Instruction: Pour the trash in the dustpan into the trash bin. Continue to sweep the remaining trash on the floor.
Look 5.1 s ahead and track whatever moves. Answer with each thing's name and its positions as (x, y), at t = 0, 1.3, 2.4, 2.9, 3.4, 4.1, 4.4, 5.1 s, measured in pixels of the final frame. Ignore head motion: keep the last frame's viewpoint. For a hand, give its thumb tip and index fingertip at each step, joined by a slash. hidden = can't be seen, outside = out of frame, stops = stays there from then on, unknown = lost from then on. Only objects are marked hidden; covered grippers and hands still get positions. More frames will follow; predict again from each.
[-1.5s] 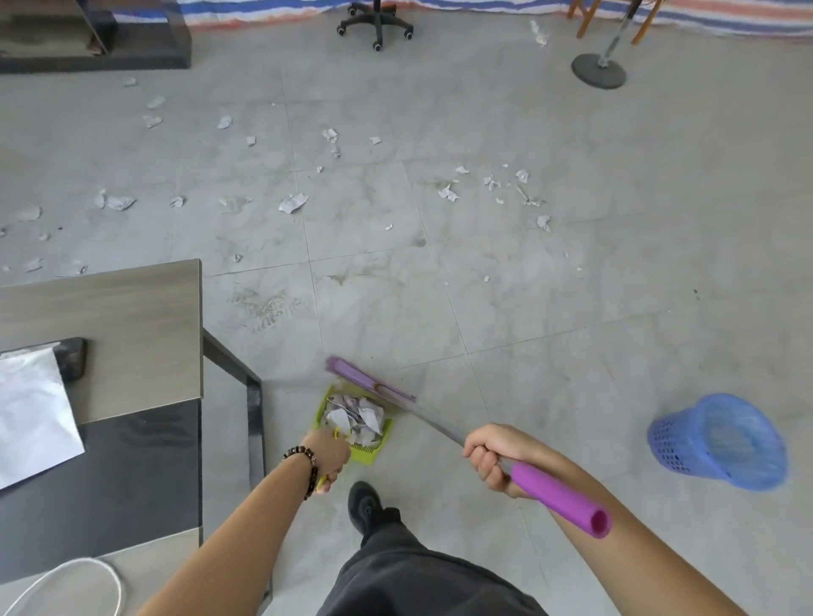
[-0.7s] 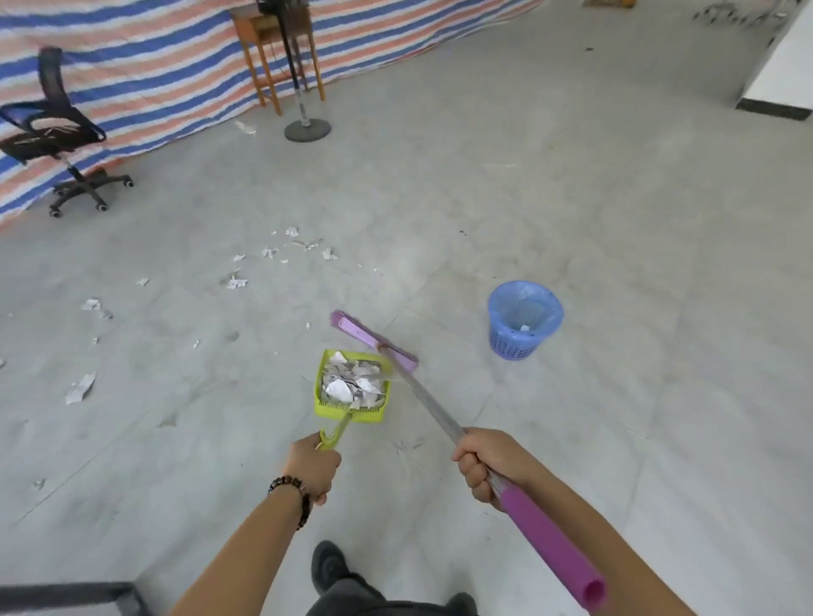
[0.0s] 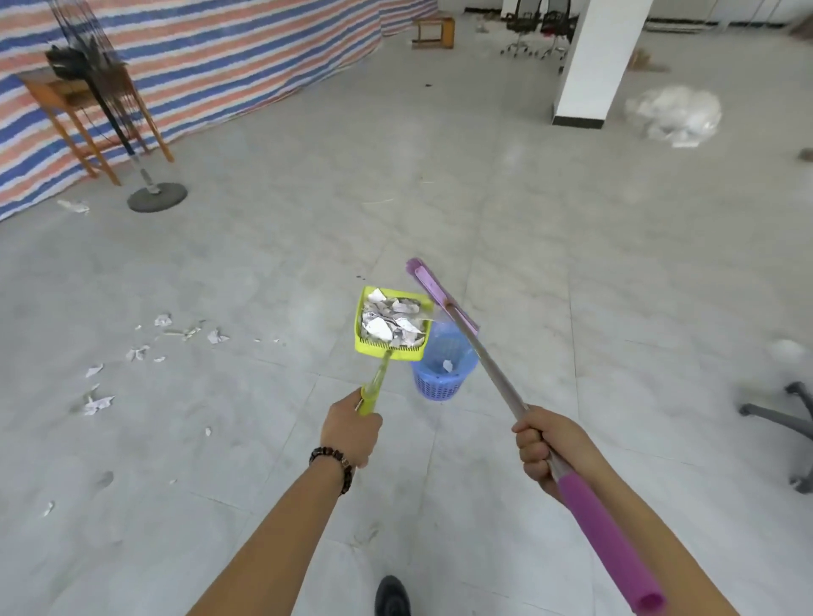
purple broom with metal handle: (506, 389) (569, 369) (565, 361) (562, 377) (576, 379) (544, 404) (542, 410) (473, 363)
green long-handled dustpan: (391, 330) (479, 300) (467, 288) (471, 291) (471, 293) (470, 293) (465, 279) (355, 310)
pile of crumpled paper scraps: (393, 320) (487, 296) (478, 289) (482, 309) (441, 361) stops
left hand: (368, 423)/(377, 386) (477, 364)/(453, 360) (477, 397)/(479, 395) (457, 422)/(458, 417) (452, 420)/(457, 415) (440, 417)/(441, 412) (456, 423)/(453, 417) (399, 382)/(396, 381)
right hand: (515, 431)/(533, 420) (570, 398)/(583, 391) (566, 393)/(572, 385) (560, 402)/(580, 398) (578, 405)/(602, 404) (532, 417)/(532, 412) (536, 421)/(538, 419) (475, 371)/(495, 370)

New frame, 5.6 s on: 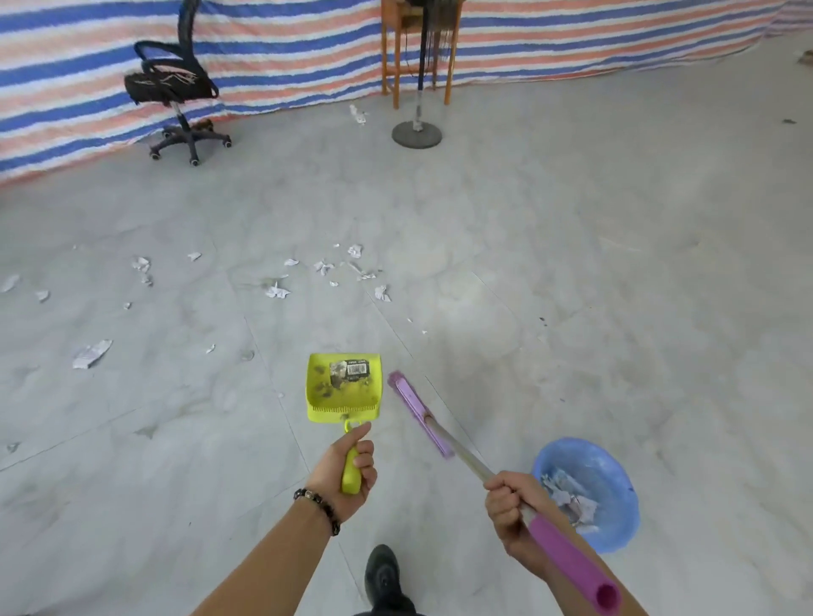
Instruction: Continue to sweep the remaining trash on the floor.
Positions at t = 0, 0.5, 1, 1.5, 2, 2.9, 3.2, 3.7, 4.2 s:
purple broom with metal handle: (476, 466) (447, 322) (435, 226) (349, 235) (263, 248) (367, 229) (365, 248) (405, 247) (430, 264)
green long-handled dustpan: (344, 390) (349, 276) (334, 247) (240, 239) (185, 288) (340, 275) (358, 283) (380, 291) (386, 293)
left hand: (374, 429)/(364, 434) (354, 334)/(353, 332) (343, 281)/(343, 274) (278, 272)/(279, 266) (249, 310)/(248, 305) (389, 286)/(389, 278) (407, 303)/(406, 302) (397, 322)/(393, 321) (393, 323)/(397, 318)
right hand: (483, 492)/(509, 491) (452, 349)/(457, 340) (444, 242)/(441, 238) (366, 241)/(360, 247) (277, 250)/(274, 254) (399, 207)/(412, 213) (405, 234)/(400, 244) (437, 236)/(444, 245) (456, 254)/(456, 266)

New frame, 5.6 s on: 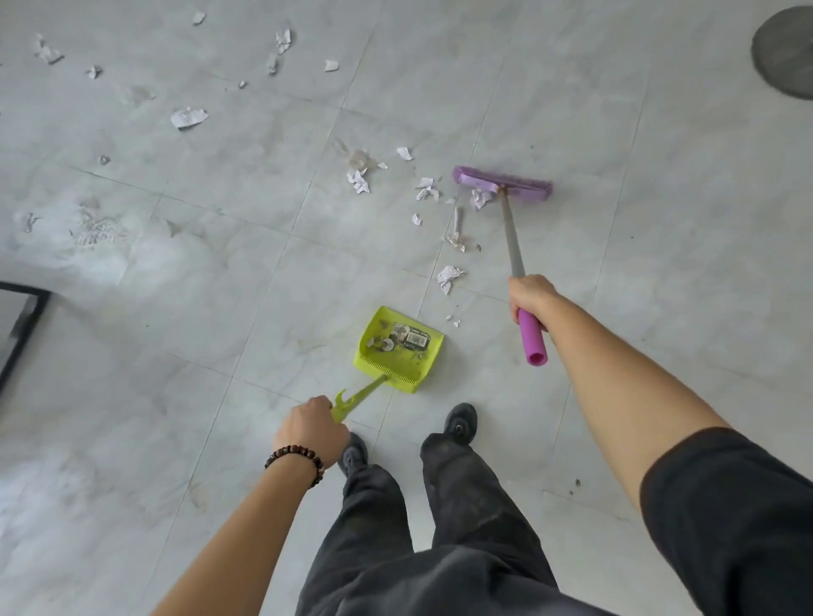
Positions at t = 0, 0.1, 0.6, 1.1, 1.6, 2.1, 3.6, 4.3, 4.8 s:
purple broom with metal handle: (514, 251) (518, 279) (543, 302) (506, 299) (530, 440) (519, 416) (500, 517) (441, 485) (396, 513)
green long-handled dustpan: (398, 351) (403, 348) (414, 345) (413, 353) (401, 409) (397, 441) (389, 517) (350, 526) (295, 519)
cluster of torn paper scraps: (453, 226) (458, 231) (466, 260) (466, 260) (444, 356) (295, 531) stops
left hand: (329, 428)/(331, 425) (334, 420)/(337, 416) (330, 410)/(335, 408) (339, 416)/(343, 416) (334, 446)/(335, 447) (334, 479)/(338, 481) (314, 513)/(314, 523) (269, 554)/(270, 562) (226, 588)/(226, 598)
right hand: (514, 301)/(513, 306) (524, 335)/(522, 339) (556, 345)/(554, 385) (521, 353)/(520, 359) (553, 481)/(555, 502) (532, 467)/(520, 465) (513, 544)/(521, 571) (467, 500)/(469, 527) (427, 568)/(420, 564)

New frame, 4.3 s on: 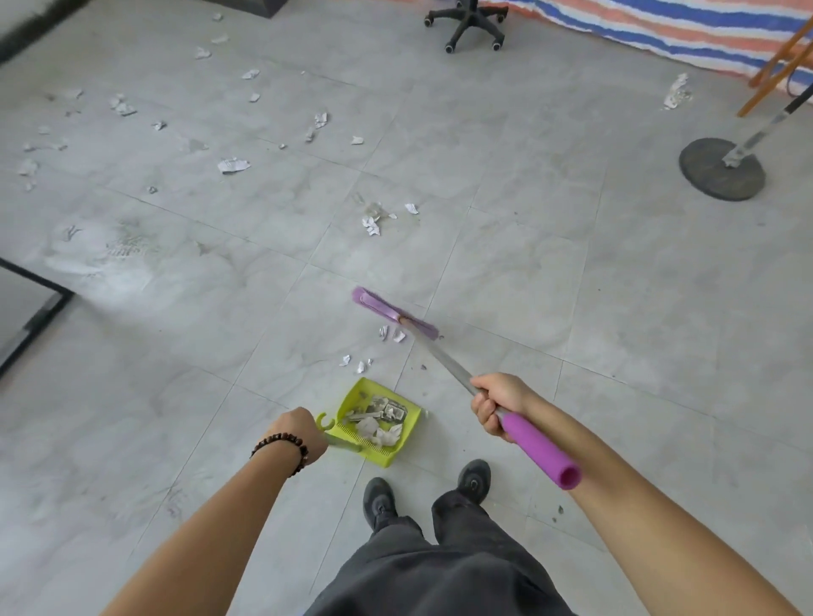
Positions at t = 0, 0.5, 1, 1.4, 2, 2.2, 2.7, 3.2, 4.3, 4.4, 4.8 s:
purple broom with metal handle: (455, 370) (413, 414) (390, 406) (376, 448) (438, 450) (441, 470) (391, 469) (401, 342) (385, 115) (381, 126) (369, 121)
green long-handled dustpan: (375, 423) (325, 424) (310, 446) (289, 475) (316, 455) (329, 458) (324, 471) (322, 367) (336, 127) (328, 122) (312, 105)
cluster of torn paper scraps: (376, 424) (376, 424) (376, 424) (376, 424) (376, 424) (376, 424) (331, 460) (331, 364) (338, 180) (334, 180) (329, 177)
left hand: (306, 438)/(308, 442) (261, 474)/(262, 479) (235, 492)/(236, 496) (225, 521)/(225, 528) (251, 477)/(257, 477) (259, 478)/(270, 474) (248, 481)/(259, 475) (258, 403)/(260, 407) (299, 157)/(297, 162) (295, 147)/(292, 152) (271, 118)/(274, 122)
right hand: (472, 386)/(476, 395) (437, 454)/(430, 457) (408, 418)/(409, 422) (407, 471)/(404, 472) (448, 484)/(446, 489) (438, 515)/(432, 520) (413, 487)/(429, 483) (415, 376)/(425, 369) (402, 127)/(396, 136) (403, 136)/(394, 145) (383, 129)/(380, 139)

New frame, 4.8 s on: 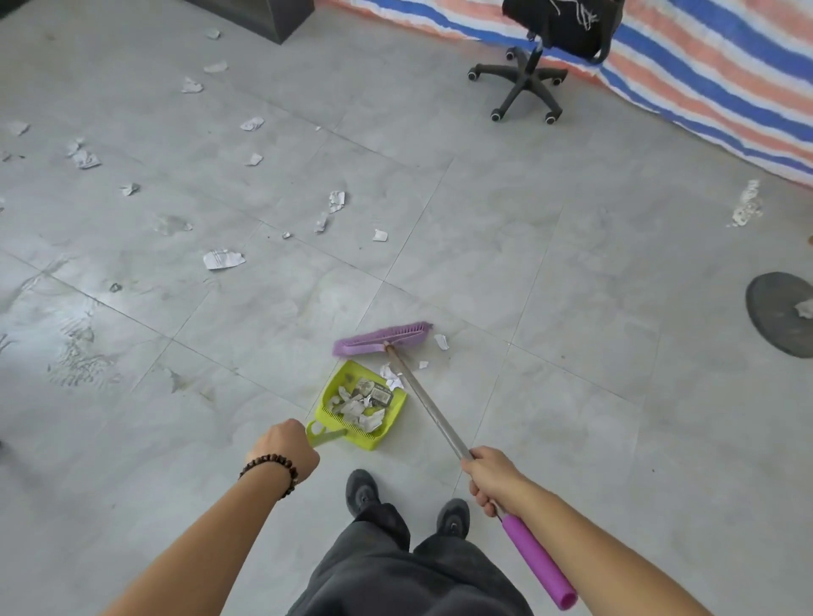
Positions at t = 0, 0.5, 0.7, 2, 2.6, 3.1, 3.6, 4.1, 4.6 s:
purple broom with metal handle: (445, 427) (472, 382) (457, 422) (475, 413) (435, 394) (423, 225) (386, 125) (337, 99) (359, 139)
green long-handled dustpan: (360, 405) (366, 398) (368, 401) (357, 422) (345, 396) (336, 252) (321, 168) (284, 152) (280, 147)
cluster of torn paper scraps: (358, 405) (358, 405) (358, 405) (358, 405) (354, 389) (335, 269) (319, 183) (282, 149) (282, 149)
left hand: (296, 449)/(300, 450) (302, 452)/(307, 453) (307, 444)/(310, 445) (301, 461)/(303, 467) (294, 408)/(294, 411) (289, 300)/(289, 305) (283, 200)/(288, 206) (248, 188)/(251, 189) (250, 180)/(251, 176)
right hand: (470, 464)/(462, 472) (490, 429)/(475, 423) (481, 488)/(463, 470) (488, 461)/(475, 447) (467, 429)/(452, 404) (433, 259)/(429, 259) (405, 148)/(409, 132) (349, 118)/(345, 118) (385, 156)/(377, 159)

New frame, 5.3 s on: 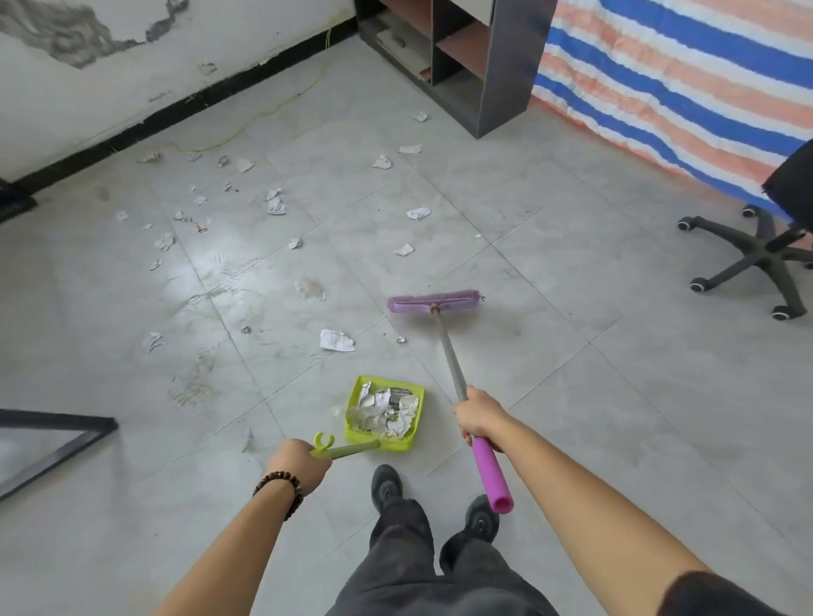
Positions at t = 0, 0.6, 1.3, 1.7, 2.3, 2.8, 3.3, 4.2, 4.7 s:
purple broom with metal handle: (457, 376) (419, 401) (320, 377) (288, 312) (254, 216) (183, 198) (132, 257) (171, 245) (107, 260)
green long-handled dustpan: (384, 415) (335, 427) (236, 393) (217, 370) (201, 280) (177, 282) (106, 323) (117, 326) (125, 327)
cluster of torn paper scraps: (385, 411) (336, 423) (234, 390) (220, 367) (198, 276) (175, 279) (107, 321) (116, 323) (123, 326)
left hand: (318, 464)/(313, 469) (270, 462)/(268, 468) (207, 430)/(206, 432) (174, 392)/(171, 396) (155, 325)/(156, 328) (121, 342)/(129, 342) (70, 380)/(79, 378) (65, 373)/(80, 372) (74, 365)/(77, 362)
right hand: (466, 414)/(460, 403) (445, 430)/(446, 422) (343, 403)/(328, 399) (304, 332)/(306, 326) (266, 233)/(266, 239) (200, 191)/(199, 185) (157, 267)/(155, 274) (188, 268)/(179, 262) (119, 261)/(149, 246)

